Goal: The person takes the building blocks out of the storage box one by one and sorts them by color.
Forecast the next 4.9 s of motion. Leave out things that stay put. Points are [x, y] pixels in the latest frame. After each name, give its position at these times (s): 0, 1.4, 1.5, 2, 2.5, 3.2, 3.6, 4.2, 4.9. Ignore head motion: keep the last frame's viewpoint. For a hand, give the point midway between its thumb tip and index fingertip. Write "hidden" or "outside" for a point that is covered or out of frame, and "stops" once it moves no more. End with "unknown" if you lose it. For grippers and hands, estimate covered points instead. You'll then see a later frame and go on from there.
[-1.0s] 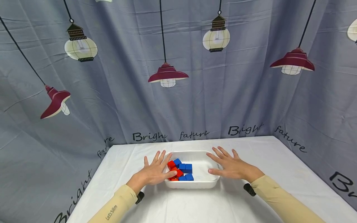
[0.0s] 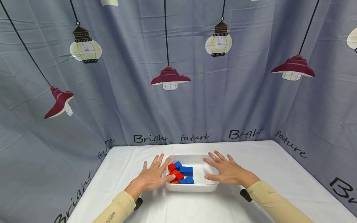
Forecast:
right hand: [209, 167] [196, 153] [195, 155] [193, 159] [192, 163] [193, 171] [194, 171] [194, 171] [194, 166]

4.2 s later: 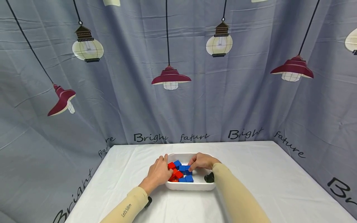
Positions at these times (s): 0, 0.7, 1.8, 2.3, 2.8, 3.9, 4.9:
blue cube block: [189, 170] [190, 166] [204, 155] [214, 152] [222, 156] [221, 158] [222, 159]
right hand: [193, 169] [194, 165] [208, 153] [219, 151] [226, 154] [226, 158] [226, 157]

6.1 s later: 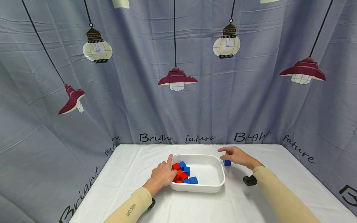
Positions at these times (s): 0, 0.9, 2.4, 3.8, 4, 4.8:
right hand: [223, 154] [209, 156] [199, 172] [200, 178] stops

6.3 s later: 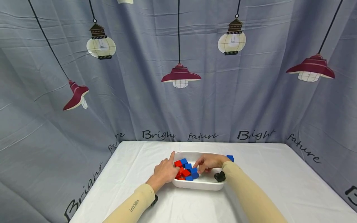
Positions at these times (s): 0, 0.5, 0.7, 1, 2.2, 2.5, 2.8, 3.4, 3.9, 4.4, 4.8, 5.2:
blue cube block: [194, 173] [195, 169] [196, 167] [198, 163] [218, 151] [224, 151] [229, 151] [234, 152] [238, 154] [238, 158] stops
right hand: [200, 171] [201, 168] [202, 165] [203, 162] [223, 150] [230, 149] [235, 149] [241, 151] [244, 153] [244, 157] stops

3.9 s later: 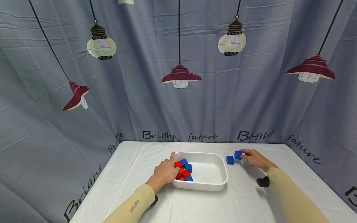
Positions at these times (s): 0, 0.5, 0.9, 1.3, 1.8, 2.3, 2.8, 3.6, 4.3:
right hand: [244, 154] [244, 158] [243, 159] [242, 159] [242, 159] [240, 156] [232, 153] [217, 152] [205, 160]

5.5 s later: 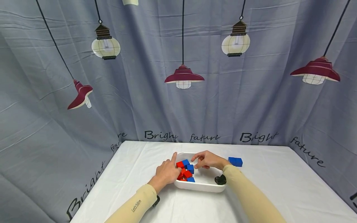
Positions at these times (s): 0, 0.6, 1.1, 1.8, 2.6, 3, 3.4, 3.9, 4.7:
blue cube block: [190, 168] [190, 168] [190, 168] [191, 169] [191, 168] [192, 167] [195, 165] [201, 162] [213, 154]
right hand: [197, 164] [197, 166] [197, 167] [197, 168] [198, 168] [198, 166] [200, 164] [206, 160] [220, 153]

